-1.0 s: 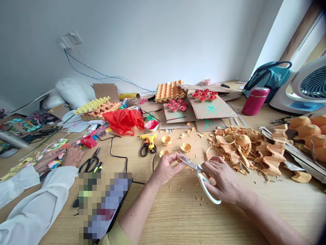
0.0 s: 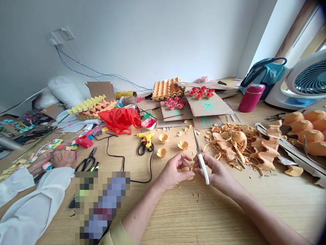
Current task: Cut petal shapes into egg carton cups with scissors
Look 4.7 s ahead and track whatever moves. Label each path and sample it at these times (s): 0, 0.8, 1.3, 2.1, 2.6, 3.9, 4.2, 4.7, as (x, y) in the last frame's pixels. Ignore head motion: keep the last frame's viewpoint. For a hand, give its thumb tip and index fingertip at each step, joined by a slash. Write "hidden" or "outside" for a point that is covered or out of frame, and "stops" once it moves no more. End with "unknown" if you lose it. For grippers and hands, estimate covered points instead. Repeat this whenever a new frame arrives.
white-handled scissors: (200, 157) (206, 154) (196, 169) (195, 170) (195, 171) (196, 171) (195, 169) (209, 151)
orange egg carton cup with petals: (186, 169) (188, 159) (178, 152) (177, 153) (178, 154) (176, 151) (173, 148) (188, 157)
left hand: (196, 177)/(192, 162) (195, 169)/(193, 162) (182, 158)/(178, 159) (184, 160)/(181, 163) (187, 160)/(184, 162) (181, 157)/(178, 157) (177, 154)/(175, 155) (193, 165)/(194, 159)
right hand: (193, 170)/(196, 165) (194, 167)/(199, 163) (191, 173)/(195, 176) (190, 175)/(193, 179) (190, 176)/(193, 178) (192, 174)/(195, 179) (191, 173)/(195, 178) (195, 164)/(198, 159)

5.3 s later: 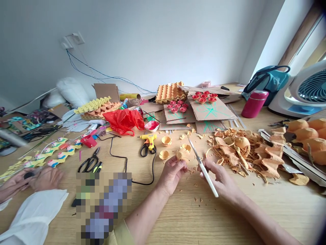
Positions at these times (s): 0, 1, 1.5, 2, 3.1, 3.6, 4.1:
white-handled scissors: (202, 167) (199, 173) (199, 174) (199, 174) (208, 159) (207, 157) (204, 170)
orange egg carton cup with petals: (182, 155) (181, 155) (181, 156) (181, 156) (194, 167) (191, 166) (188, 164)
left hand: (186, 161)/(183, 160) (189, 163)/(186, 160) (189, 163)/(187, 160) (189, 163)/(187, 160) (194, 168)/(192, 164) (198, 170)/(193, 168) (184, 162)/(187, 154)
right hand: (197, 172)/(201, 176) (197, 179)/(199, 176) (198, 180)/(201, 178) (199, 179)/(202, 178) (197, 174)/(200, 167) (197, 171)/(200, 165) (203, 167)/(201, 182)

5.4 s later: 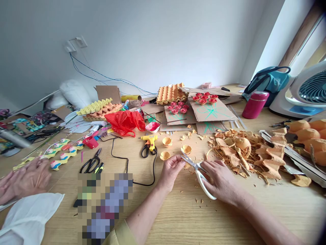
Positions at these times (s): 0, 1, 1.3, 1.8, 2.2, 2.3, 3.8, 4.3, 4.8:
white-handled scissors: (200, 174) (200, 176) (200, 177) (199, 177) (199, 176) (199, 176) (209, 156) (211, 158) (211, 161)
orange egg carton cup with petals: (185, 163) (186, 163) (185, 163) (181, 162) (180, 162) (180, 162) (192, 166) (193, 166) (193, 164)
left hand: (187, 160)/(188, 160) (189, 163)/(190, 164) (188, 163)/(190, 163) (188, 164)/(187, 166) (186, 165)/(186, 166) (185, 165)/(186, 166) (197, 173)/(193, 165) (199, 176)/(196, 166) (198, 174)/(198, 168)
right hand: (199, 176)/(202, 177) (200, 181)/(202, 179) (200, 181)/(204, 181) (199, 181)/(204, 182) (199, 182)/(204, 183) (199, 181)/(205, 183) (199, 168)/(201, 164) (198, 170)/(202, 164) (198, 171)/(202, 167)

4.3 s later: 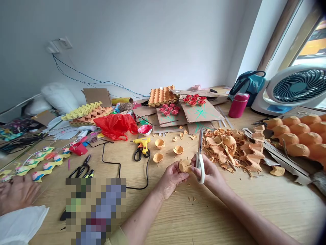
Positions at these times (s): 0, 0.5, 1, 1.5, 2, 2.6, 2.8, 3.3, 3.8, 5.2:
white-handled scissors: (200, 157) (200, 160) (193, 168) (190, 174) (190, 174) (191, 175) (191, 175) (191, 175) (191, 175) (204, 154)
orange egg carton cup with petals: (184, 165) (184, 163) (174, 157) (172, 156) (174, 158) (175, 159) (175, 159) (175, 158) (173, 157) (185, 161)
left hand: (190, 175)/(188, 166) (189, 173)/(189, 168) (177, 163)/(174, 164) (173, 161)/(171, 163) (177, 162)/(174, 166) (180, 164)/(177, 169) (180, 163)/(177, 168) (179, 164)/(177, 166) (177, 162)/(174, 163) (185, 168)/(186, 166)
right hand: (189, 169)/(192, 163) (189, 171)/(193, 166) (189, 171)/(194, 178) (185, 179)/(189, 183) (185, 179)/(189, 183) (185, 180)/(189, 184) (185, 180)/(189, 183) (187, 180)/(189, 183) (187, 180)/(190, 184) (192, 164)/(195, 160)

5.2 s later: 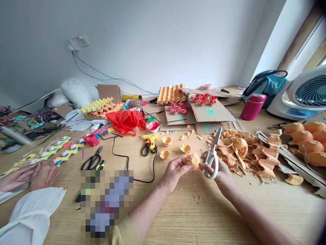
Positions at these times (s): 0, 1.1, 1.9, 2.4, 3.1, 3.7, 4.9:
white-handled scissors: (213, 154) (210, 155) (209, 155) (208, 156) (208, 155) (210, 155) (209, 182)
orange egg carton cup with petals: (193, 160) (176, 159) (176, 159) (177, 159) (178, 157) (168, 156) (166, 154)
left hand: (192, 166)/(193, 165) (168, 163)/(169, 148) (167, 160)/(170, 150) (182, 164)/(180, 154) (179, 163)/(180, 152) (169, 159)/(170, 149) (158, 148)/(160, 145)
right hand: (200, 163)/(203, 159) (199, 165)/(202, 162) (199, 166)/(201, 163) (198, 166)/(201, 164) (199, 166)/(201, 164) (199, 165)/(201, 163) (209, 188)/(211, 188)

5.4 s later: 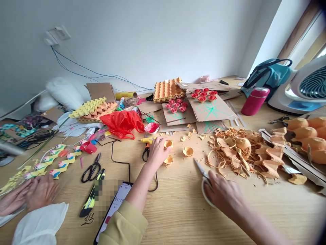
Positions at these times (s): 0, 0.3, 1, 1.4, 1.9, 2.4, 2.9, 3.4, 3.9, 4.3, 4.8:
white-handled scissors: (205, 179) (217, 178) (211, 174) (198, 148) (197, 147) (191, 143) (185, 141) (200, 147) (203, 154) (206, 160) (205, 161)
orange egg carton cup with petals: (168, 160) (168, 160) (168, 160) (168, 160) (168, 158) (169, 157) (169, 152) stops
orange egg carton cup: (168, 144) (169, 144) (177, 177) (178, 177) (178, 177) (178, 177) (178, 177) (179, 177) (175, 161) (174, 161) (177, 162)
left hand: (169, 146)/(169, 141) (170, 148)/(172, 139) (180, 183)/(179, 167) (162, 162)/(168, 159) (164, 162)/(169, 164) (170, 164)/(170, 153) (169, 156)/(169, 149) (184, 185)/(184, 169) (178, 166)/(178, 154) (174, 166)/(176, 154) (174, 162)/(172, 154)
right hand: (207, 182)/(209, 183) (218, 184)/(226, 188) (213, 181)/(219, 184) (199, 152)/(205, 155) (197, 151)/(203, 155) (189, 148)/(195, 148) (185, 145)/(188, 145) (197, 152)/(201, 153) unknown

